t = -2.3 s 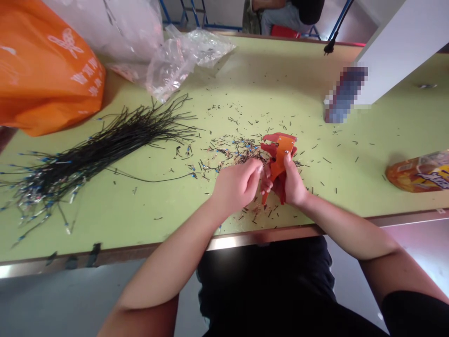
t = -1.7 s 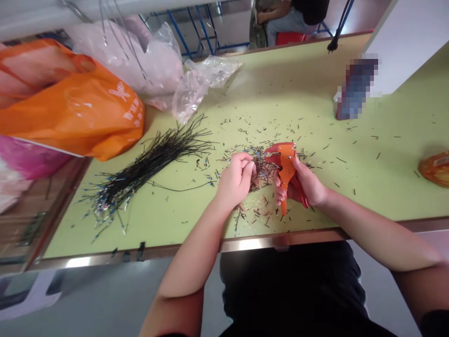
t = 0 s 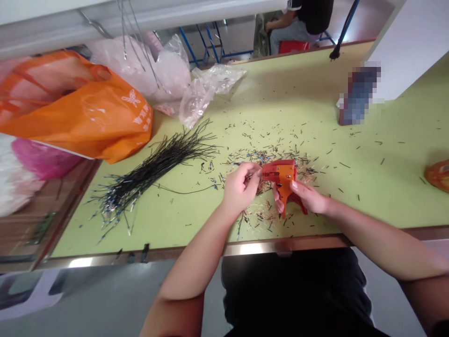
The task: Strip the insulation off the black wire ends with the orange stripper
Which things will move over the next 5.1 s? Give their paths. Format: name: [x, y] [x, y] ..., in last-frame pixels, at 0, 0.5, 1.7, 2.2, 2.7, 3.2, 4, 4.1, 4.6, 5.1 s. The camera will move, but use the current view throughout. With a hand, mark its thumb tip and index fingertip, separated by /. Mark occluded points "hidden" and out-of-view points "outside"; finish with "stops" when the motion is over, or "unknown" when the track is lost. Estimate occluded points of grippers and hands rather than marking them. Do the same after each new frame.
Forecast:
orange wire stripper: [286, 180] [288, 174] [284, 175] [289, 173] [306, 154] [287, 165] [287, 165] [288, 165] [289, 163] [289, 172]
thin black wire: [260, 171] [263, 168] [261, 168] [259, 167] [251, 160] [276, 172] [277, 175] [278, 174] [267, 166] [263, 167]
left hand: [261, 171]/[260, 171] [256, 170]/[261, 170] [259, 169]/[259, 170] [254, 169]/[255, 173] [249, 161]/[249, 163] [270, 176]/[271, 178] [271, 178]/[272, 183] [271, 178]/[272, 182] [263, 169]/[264, 173] [257, 170]/[260, 167]
right hand: [291, 180]/[277, 200] [294, 169]/[279, 194] [278, 176]/[282, 197] [296, 172]/[282, 197] [313, 154]/[294, 171] [293, 165]/[274, 184] [291, 164]/[277, 184] [290, 164]/[280, 186] [296, 154]/[284, 182] [297, 163]/[281, 192]

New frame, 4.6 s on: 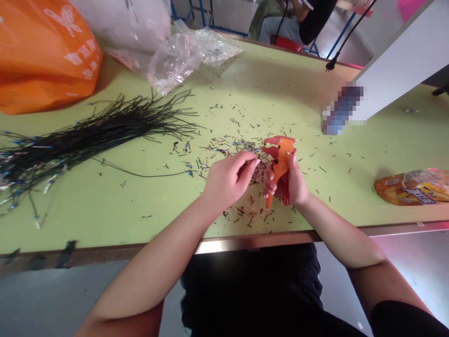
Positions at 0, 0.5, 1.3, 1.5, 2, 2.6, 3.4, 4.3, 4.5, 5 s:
orange wire stripper: [283, 159] [282, 168] [277, 171] [276, 169] [275, 168] [295, 158] [281, 164] [280, 161] [279, 161] [287, 162]
thin black wire: [259, 159] [254, 159] [252, 160] [251, 160] [249, 156] [256, 156] [263, 167] [269, 170] [269, 169] [257, 154]
left hand: [255, 162]/[254, 166] [247, 162]/[250, 159] [245, 162]/[247, 161] [245, 161]/[248, 159] [245, 160]/[246, 164] [250, 161]/[251, 162] [258, 171]/[256, 178] [263, 177]/[263, 183] [263, 177]/[263, 182] [247, 159]/[254, 160]
right hand: [293, 151]/[273, 178] [292, 161]/[269, 188] [281, 167]/[268, 193] [274, 167]/[268, 193] [274, 168]/[268, 192] [304, 155]/[278, 172] [284, 163]/[262, 169] [283, 161]/[269, 180] [280, 161]/[272, 183] [297, 153]/[276, 182]

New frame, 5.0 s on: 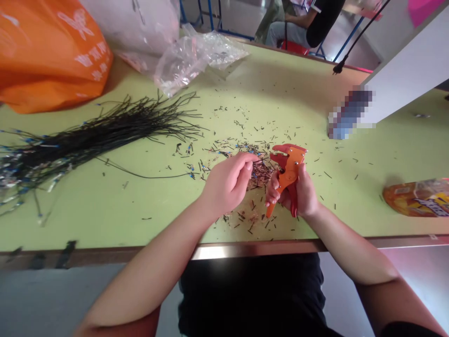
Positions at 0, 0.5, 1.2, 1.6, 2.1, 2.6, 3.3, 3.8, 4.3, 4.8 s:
orange wire stripper: [291, 168] [281, 178] [279, 179] [277, 177] [303, 172] [286, 175] [285, 171] [285, 169] [283, 167] [282, 175]
thin black wire: [260, 159] [256, 163] [254, 164] [252, 164] [241, 155] [262, 167] [270, 175] [272, 175] [265, 169] [254, 161]
left hand: [249, 164]/[257, 165] [250, 166]/[252, 166] [246, 167]/[248, 165] [247, 166]/[248, 166] [228, 152]/[233, 154] [257, 172]/[258, 172] [264, 179]/[263, 184] [267, 181]/[265, 186] [259, 171]/[261, 174] [251, 164]/[251, 161]
right hand: [302, 159]/[279, 188] [293, 170]/[267, 198] [286, 175]/[267, 199] [275, 176]/[269, 200] [325, 168]/[295, 187] [292, 177]/[264, 186] [291, 171]/[261, 175] [282, 171]/[263, 177] [292, 161]/[273, 186] [291, 163]/[270, 191]

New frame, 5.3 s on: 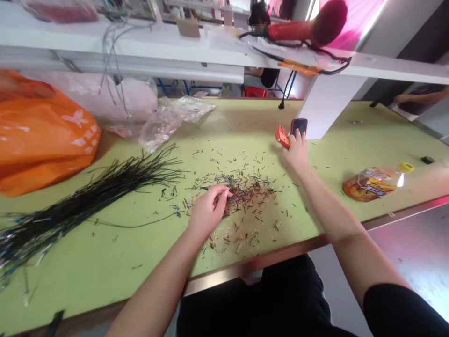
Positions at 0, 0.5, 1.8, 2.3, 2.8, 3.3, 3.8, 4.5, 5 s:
orange wire stripper: [283, 138] [277, 148] [288, 141] [251, 176] [239, 197] [226, 197] [252, 175] [239, 185] [240, 187]
thin black wire: [231, 191] [231, 192] [229, 192] [218, 187] [217, 183] [215, 189] [207, 179] [215, 181] [218, 183]
left hand: [226, 192]/[228, 191] [226, 192]/[228, 191] [226, 192]/[226, 191] [217, 187]/[215, 185] [224, 188]/[224, 187] [225, 188]/[218, 199] [208, 181]/[210, 181] [209, 186]/[214, 184] [213, 187]/[215, 187]
right hand: [285, 148]/[284, 140] [270, 155]/[270, 155] [287, 146]/[288, 146] [242, 180]/[241, 192] [233, 202]/[228, 215] [226, 216]/[215, 220] [248, 187]/[250, 199] [245, 195]/[241, 210] [244, 197]/[240, 212]

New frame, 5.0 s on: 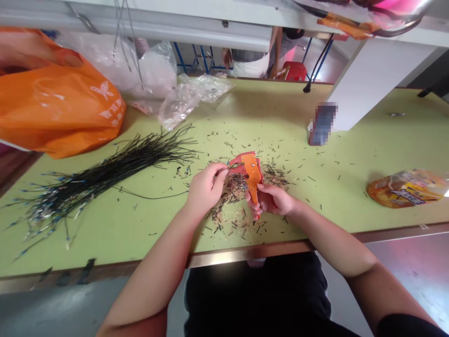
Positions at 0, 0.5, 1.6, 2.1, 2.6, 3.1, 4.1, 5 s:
orange wire stripper: [253, 174] [250, 176] [250, 177] [253, 175] [254, 175] [261, 183] [265, 170] [261, 178]
thin black wire: [230, 168] [227, 167] [226, 165] [230, 166] [226, 168] [227, 176] [231, 167] [233, 169]
left hand: [225, 171]/[227, 171] [223, 171]/[224, 167] [223, 167]/[226, 172] [225, 168]/[229, 172] [225, 166]/[227, 177] [219, 175]/[225, 187] [226, 170]/[231, 174] [228, 172]/[232, 177]
right hand: [256, 185]/[250, 200] [255, 187]/[249, 201] [255, 184]/[248, 205] [255, 180]/[252, 203] [258, 187]/[256, 209] [267, 202]/[258, 227] [258, 184]/[255, 184] [257, 190]/[258, 197]

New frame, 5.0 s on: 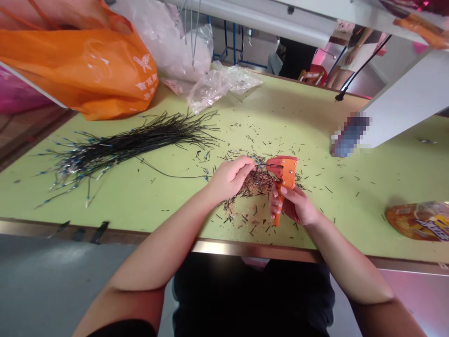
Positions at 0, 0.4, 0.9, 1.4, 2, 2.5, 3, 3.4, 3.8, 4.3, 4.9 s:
orange wire stripper: [286, 179] [284, 180] [283, 179] [283, 177] [281, 177] [280, 177] [296, 173] [312, 163] [300, 168] [288, 174] [291, 172]
thin black wire: [256, 164] [255, 166] [257, 165] [254, 161] [254, 161] [255, 165] [244, 157] [257, 167] [255, 163] [261, 169] [269, 178]
left hand: [252, 165]/[253, 171] [250, 166]/[250, 172] [250, 167]/[252, 172] [248, 163]/[250, 167] [249, 162]/[251, 167] [249, 165]/[251, 171] [231, 147]/[234, 156] [255, 169]/[255, 172] [251, 165]/[254, 168] [256, 173]/[258, 176] [262, 180]/[261, 186]
right hand: [280, 189]/[277, 197] [274, 189]/[277, 202] [269, 189]/[274, 203] [278, 188]/[270, 197] [277, 183]/[272, 198] [270, 181]/[271, 198] [306, 180]/[297, 193] [304, 170]/[293, 168] [297, 175]/[281, 177] [286, 183]/[272, 182] [291, 178]/[273, 179]

